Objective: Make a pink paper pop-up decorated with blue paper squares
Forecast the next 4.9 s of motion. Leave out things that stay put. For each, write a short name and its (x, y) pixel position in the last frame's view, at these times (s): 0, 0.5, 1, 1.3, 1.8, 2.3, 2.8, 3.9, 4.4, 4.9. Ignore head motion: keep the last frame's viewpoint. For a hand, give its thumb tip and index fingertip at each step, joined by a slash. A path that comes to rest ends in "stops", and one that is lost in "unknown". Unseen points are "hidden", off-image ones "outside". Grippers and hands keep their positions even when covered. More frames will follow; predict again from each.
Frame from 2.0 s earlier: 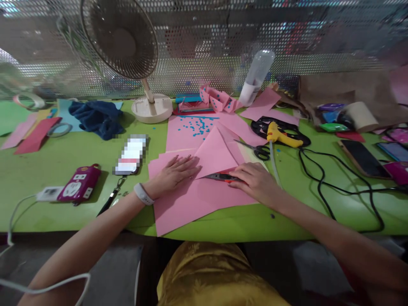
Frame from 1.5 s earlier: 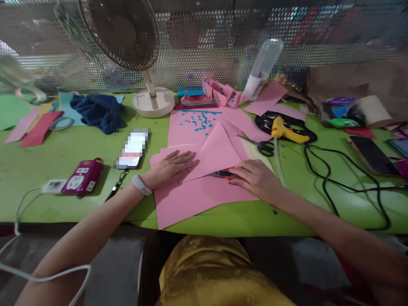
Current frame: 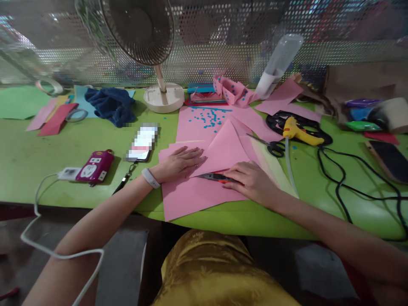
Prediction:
orange utility knife: (222, 178) (215, 180) (253, 121) (267, 117) stops
pink folded paper triangle: (223, 150) (224, 150) (224, 148) (224, 143) (225, 131) (223, 148) (219, 154) (222, 155) (216, 160) (221, 160)
pink rectangular paper strip: hidden hidden hidden (213, 157) (218, 153) (280, 95) (271, 107) stops
left hand: (193, 169)/(207, 159) (195, 167)/(207, 158) (200, 173)/(201, 146) (199, 171)/(192, 147) (191, 151)/(187, 147) (202, 170)/(206, 153) (201, 170)/(205, 150) (187, 173)/(206, 168) (195, 174)/(204, 171) (217, 174)/(216, 172)
right hand: (224, 186)/(222, 177) (219, 191)/(215, 183) (251, 123)/(253, 121) (233, 127)/(238, 122) (227, 140)/(232, 141) (248, 106)/(246, 103) (226, 133)/(230, 131) (260, 168)/(248, 165) (234, 179)/(231, 173) (232, 174)/(233, 176)

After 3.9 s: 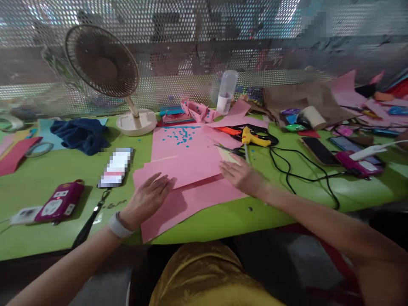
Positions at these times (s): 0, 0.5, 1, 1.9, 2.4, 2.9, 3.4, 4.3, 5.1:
pink folded paper triangle: (194, 167) (190, 173) (194, 172) (184, 174) (192, 172) (195, 171) (195, 169) (195, 171) (198, 172)
left hand: (163, 190)/(179, 182) (171, 190)/(179, 185) (189, 185)/(190, 184) (162, 175)/(154, 179) (205, 218)/(202, 179) (204, 215)/(201, 181) (204, 215)/(201, 181) (206, 216)/(199, 182) (200, 219)/(194, 182)
right hand: (226, 174)/(217, 172) (206, 187)/(204, 183) (204, 183)/(206, 185) (203, 182)/(207, 183) (202, 181)/(207, 183) (222, 178)/(224, 179) (201, 212)/(196, 183) (202, 210)/(199, 182) (221, 202)/(219, 174)

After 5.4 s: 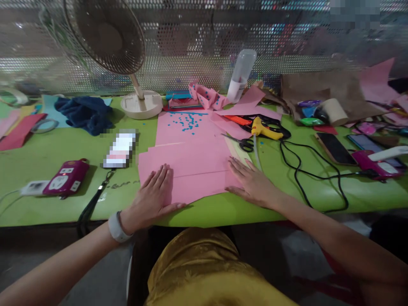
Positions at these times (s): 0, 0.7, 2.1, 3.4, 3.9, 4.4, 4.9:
pink folded paper triangle: (198, 161) (197, 159) (201, 157) (186, 162) (196, 159) (199, 158) (199, 155)
left hand: (184, 207)/(175, 170) (201, 190)/(197, 163) (199, 194)/(198, 165) (155, 178)/(134, 183) (188, 178)/(193, 173) (185, 174)/(190, 172) (188, 166)/(186, 166)
right hand: (227, 189)/(227, 163) (203, 176)/(212, 179) (220, 168)/(231, 168) (205, 176)/(217, 174) (212, 174)/(210, 174) (214, 174)/(211, 172) (209, 166)/(212, 167)

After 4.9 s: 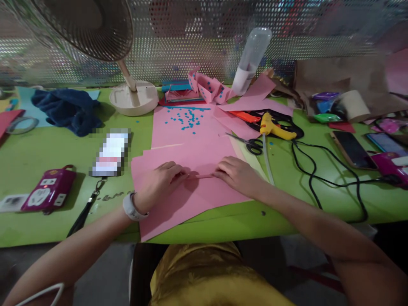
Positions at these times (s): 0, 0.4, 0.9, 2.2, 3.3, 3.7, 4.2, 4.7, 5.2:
left hand: (189, 174)/(187, 174) (212, 209)/(207, 171) (214, 209)/(206, 171) (212, 205)/(210, 172) (214, 208)/(205, 172) (213, 208)/(200, 171) (204, 212)/(190, 172) (176, 218)/(165, 176) (211, 167)/(206, 162)
right hand: (213, 174)/(216, 174) (213, 172)/(216, 173) (213, 172)/(217, 174) (239, 158)/(251, 167) (209, 202)/(206, 172) (209, 201)/(205, 171) (210, 204)/(206, 172) (232, 201)/(232, 165) unknown

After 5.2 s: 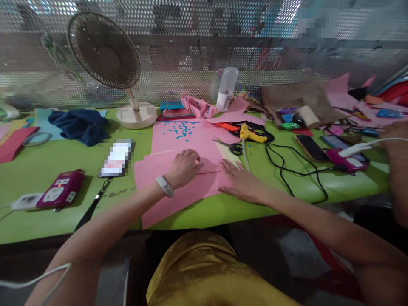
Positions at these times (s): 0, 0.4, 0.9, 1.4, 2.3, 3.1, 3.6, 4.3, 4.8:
pink folded paper triangle: (198, 161) (197, 160) (196, 160) (199, 161) (188, 163) (189, 163) (182, 165) (197, 159) (194, 161)
left hand: (201, 163)/(197, 161) (194, 169)/(196, 158) (194, 170)/(196, 158) unknown

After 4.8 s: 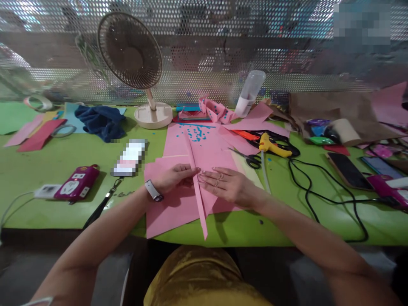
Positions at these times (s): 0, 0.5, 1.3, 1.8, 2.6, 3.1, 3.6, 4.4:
pink folded paper triangle: (207, 172) (206, 173) (209, 174) (213, 174) (215, 184) (214, 185) (214, 186) (201, 162)
left hand: (200, 170)/(195, 176) (201, 175)/(196, 176) (207, 181)/(205, 185) (207, 189)/(215, 187) (212, 184)/(215, 183) (211, 181)/(197, 192) (211, 181)/(193, 193) (191, 161)/(191, 172)
right hand: (215, 189)/(198, 187) (212, 194)/(197, 194) (210, 195)/(199, 194) (209, 178)/(212, 170) (211, 176)/(213, 178) (210, 177)/(213, 181) (210, 176)/(215, 182) (214, 175)/(213, 169)

